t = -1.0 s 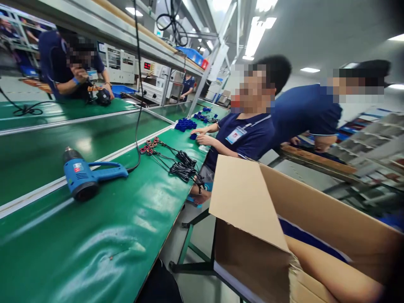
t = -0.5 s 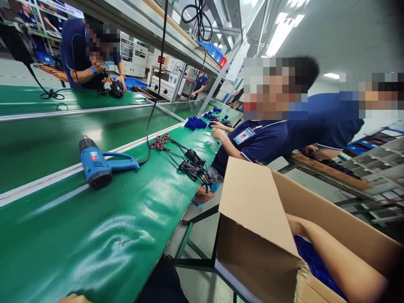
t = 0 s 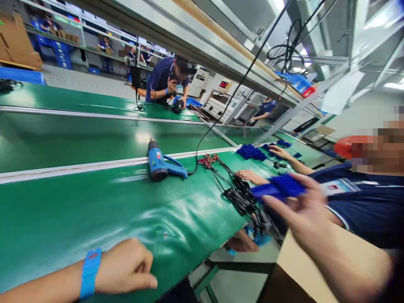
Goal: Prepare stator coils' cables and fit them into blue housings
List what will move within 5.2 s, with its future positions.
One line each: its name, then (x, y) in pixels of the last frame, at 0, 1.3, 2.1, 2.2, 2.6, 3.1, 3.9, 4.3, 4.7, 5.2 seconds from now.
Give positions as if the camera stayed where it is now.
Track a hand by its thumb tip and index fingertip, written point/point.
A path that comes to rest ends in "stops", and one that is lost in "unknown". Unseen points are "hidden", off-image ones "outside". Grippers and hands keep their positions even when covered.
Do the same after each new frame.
blue plastic housing: (268, 191) (133, 189) (134, 192) (134, 192) (132, 193) (127, 195) (127, 198) (125, 189) (124, 184) (128, 183)
blue plastic housing: (287, 186) (140, 197) (139, 198) (137, 198) (135, 201) (131, 195) (137, 205) (131, 214) (138, 200) (140, 202)
left hand: (155, 284)/(142, 278) (132, 210)/(132, 185) (136, 210)/(131, 182) (135, 210)/(131, 182) (132, 214)/(130, 184) (135, 210)/(125, 180) (129, 216)/(112, 193) unknown
right hand: (263, 199)/(287, 177) (151, 190)/(130, 199) (149, 185)/(121, 217) (148, 186)/(120, 218) (147, 188)/(125, 217) (147, 189)/(132, 195) (132, 229)/(134, 191) (127, 240)/(138, 196) (134, 218)/(132, 190) (147, 209)/(135, 192)

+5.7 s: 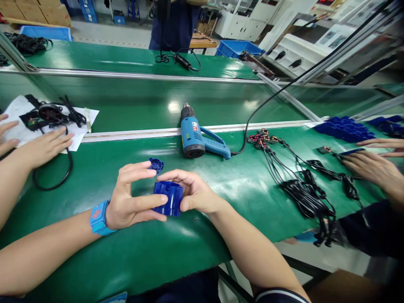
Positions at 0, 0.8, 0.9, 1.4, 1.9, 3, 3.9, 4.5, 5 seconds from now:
blue plastic housing: (168, 199) (170, 205) (172, 204) (156, 190) (167, 194) (166, 193) (167, 191) (164, 183) (162, 180)
blue heat gun: (193, 135) (193, 135) (193, 135) (193, 135) (193, 135) (193, 135) (195, 142) (213, 143) (208, 139)
left hand: (164, 213)/(165, 200) (169, 228)/(161, 180) (169, 217)/(164, 181) (168, 200)/(161, 168) (163, 198)/(159, 166) (165, 199)/(169, 188) (166, 205)/(176, 202) (159, 189)/(174, 184) (162, 191)/(172, 177)
right hand: (182, 212)/(160, 179) (188, 221)/(163, 177) (188, 219)/(163, 171) (171, 196)/(155, 173) (179, 193)/(155, 171) (179, 183)/(169, 162) (199, 165)/(211, 159) (210, 165)/(224, 164) (210, 159)/(218, 146)

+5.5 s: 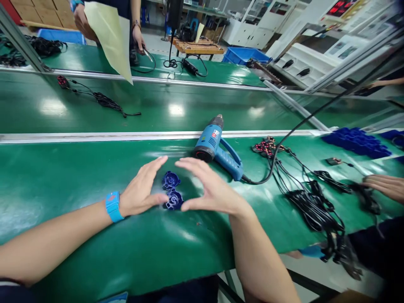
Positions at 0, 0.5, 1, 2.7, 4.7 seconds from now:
blue plastic housing: (170, 180) (170, 180) (143, 172) (20, 163) hidden
blue plastic housing: (173, 200) (174, 190) (162, 179) outside hidden
black cables with two stator coils: (96, 97) (96, 97) (96, 97) (100, 97) (225, 193)
left hand: (168, 203)/(168, 159) (171, 213)/(173, 169) (167, 194)/(173, 184) (150, 174)/(155, 161) unknown
right hand: (182, 203)/(179, 164) (166, 199)/(166, 178) (178, 195)/(172, 167) (136, 107)/(137, 100) (239, 209)/(234, 203)

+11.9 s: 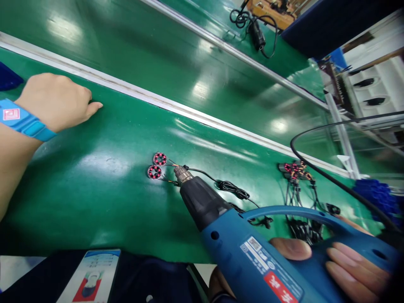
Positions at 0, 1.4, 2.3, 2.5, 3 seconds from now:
blue heat gun: hidden (241, 243) (231, 212) (230, 213) (225, 200)
left hand: (99, 104)/(79, 106) (109, 103)/(86, 109) outside/(279, 268) outside/(297, 292) (269, 289)/(291, 276)

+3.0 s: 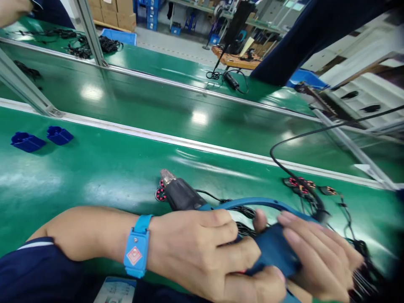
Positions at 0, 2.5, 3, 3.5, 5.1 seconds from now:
blue heat gun: (230, 221) (226, 161) (226, 161) (226, 161) (223, 161)
black cables with two stator coils: (218, 200) (263, 227) (301, 248) (324, 258) (338, 247)
right hand: (275, 232)/(291, 239) (284, 254)/(291, 241) (317, 270)/(336, 270) (252, 225)/(266, 206) (314, 185)/(328, 182)

